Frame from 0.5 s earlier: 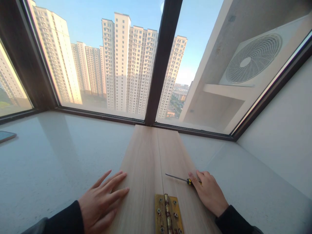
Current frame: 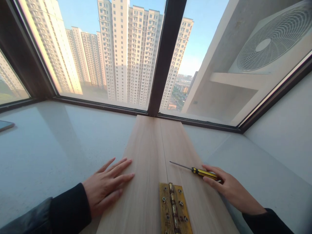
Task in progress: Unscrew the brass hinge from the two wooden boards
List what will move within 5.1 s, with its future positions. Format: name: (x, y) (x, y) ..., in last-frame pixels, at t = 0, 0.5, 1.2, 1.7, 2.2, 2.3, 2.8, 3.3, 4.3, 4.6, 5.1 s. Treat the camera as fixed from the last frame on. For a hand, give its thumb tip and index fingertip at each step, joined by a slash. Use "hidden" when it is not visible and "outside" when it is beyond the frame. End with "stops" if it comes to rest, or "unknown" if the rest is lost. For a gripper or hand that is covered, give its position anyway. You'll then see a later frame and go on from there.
yellow and black screwdriver: (199, 172) (233, 179) hidden hidden hidden hidden hidden hidden hidden hidden hidden
right hand: (204, 175)/(202, 166) (244, 157)/(236, 159) (222, 173)/(209, 177) (233, 164)/(209, 183) (222, 168)/(204, 163) (220, 164)/(203, 173) (218, 163)/(198, 161) (230, 165)/(208, 168) (232, 169)/(203, 163) (242, 177)/(209, 175) (246, 174)/(210, 175)

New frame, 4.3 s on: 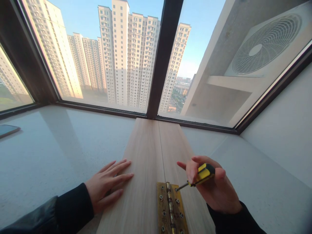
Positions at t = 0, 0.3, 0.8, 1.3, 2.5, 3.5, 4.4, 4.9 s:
yellow and black screwdriver: (200, 176) (201, 175) (199, 177) (200, 174) (199, 170) (197, 174) (201, 169) (200, 170)
right hand: (217, 165)/(193, 161) (224, 171)/(199, 171) (227, 168)/(199, 171) (221, 162)/(196, 172) (217, 159)/(195, 155) (213, 173)/(197, 159) (221, 167)/(197, 164) (218, 162)/(195, 165)

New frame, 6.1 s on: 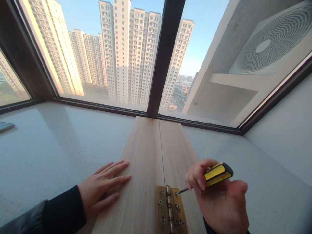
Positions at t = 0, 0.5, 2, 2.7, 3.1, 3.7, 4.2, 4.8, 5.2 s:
yellow and black screwdriver: (211, 177) (210, 177) (215, 187) (215, 197) (211, 193) (213, 184) (225, 199) (214, 196) (214, 197)
small metal screw: (177, 207) (177, 207) (178, 206) (178, 206) (177, 206) (177, 204) (178, 205) (177, 202) (177, 199)
right hand: (240, 177)/(203, 169) (231, 169)/(206, 163) (251, 182)/(210, 188) (255, 196)/(210, 197) (254, 193)/(213, 185) (239, 174)/(209, 180) (251, 194)/(226, 199) (257, 197)/(216, 196) (263, 209)/(217, 192)

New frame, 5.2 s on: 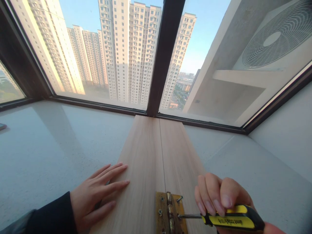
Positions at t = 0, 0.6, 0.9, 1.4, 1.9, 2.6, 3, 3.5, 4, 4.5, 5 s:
yellow and black screwdriver: (227, 220) (227, 213) (224, 208) (222, 213) (230, 220) (233, 227) (221, 213) (230, 210) (229, 211) (226, 214) (229, 216)
small metal screw: (179, 216) (180, 216) (179, 215) (179, 221) (179, 224) (180, 226) (182, 227) (185, 233) (188, 232) (186, 229) (185, 229)
left hand: (112, 199)/(129, 181) (112, 199)/(130, 182) (112, 199)/(129, 181) (112, 198)/(128, 182) (112, 198)/(128, 182) (112, 198)/(128, 182) (112, 197)/(128, 182) (123, 191)/(129, 186) (147, 189)/(130, 193) (148, 188)/(131, 191) (148, 188)/(132, 191)
right hand: outside/(229, 212) (284, 226)/(228, 202) (282, 214)/(227, 198) (277, 219)/(224, 199) (284, 217)/(235, 220) (274, 214)/(235, 219) (275, 219)/(226, 199) (280, 202)/(228, 205) (255, 185)/(227, 203) (279, 219)/(224, 199) (288, 216)/(231, 208)

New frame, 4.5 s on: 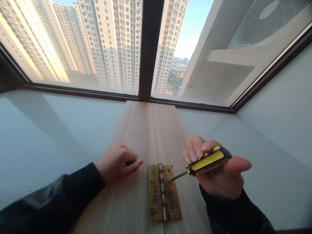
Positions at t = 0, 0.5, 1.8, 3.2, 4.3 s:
yellow and black screwdriver: (205, 164) (208, 165) (208, 163) (213, 160) (210, 156)
right hand: (248, 158)/(205, 153) (256, 154)/(210, 159) (257, 156)/(210, 158) (251, 141)/(209, 154) (256, 152)/(210, 152)

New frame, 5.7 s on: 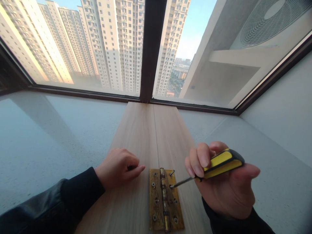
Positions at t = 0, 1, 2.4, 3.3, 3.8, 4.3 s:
yellow and black screwdriver: (215, 168) (234, 193) hidden (237, 217) (229, 222) outside
small metal screw: (175, 200) (173, 201) hidden (173, 206) stops
right hand: (255, 163)/(214, 152) (298, 181)/(234, 196) unknown

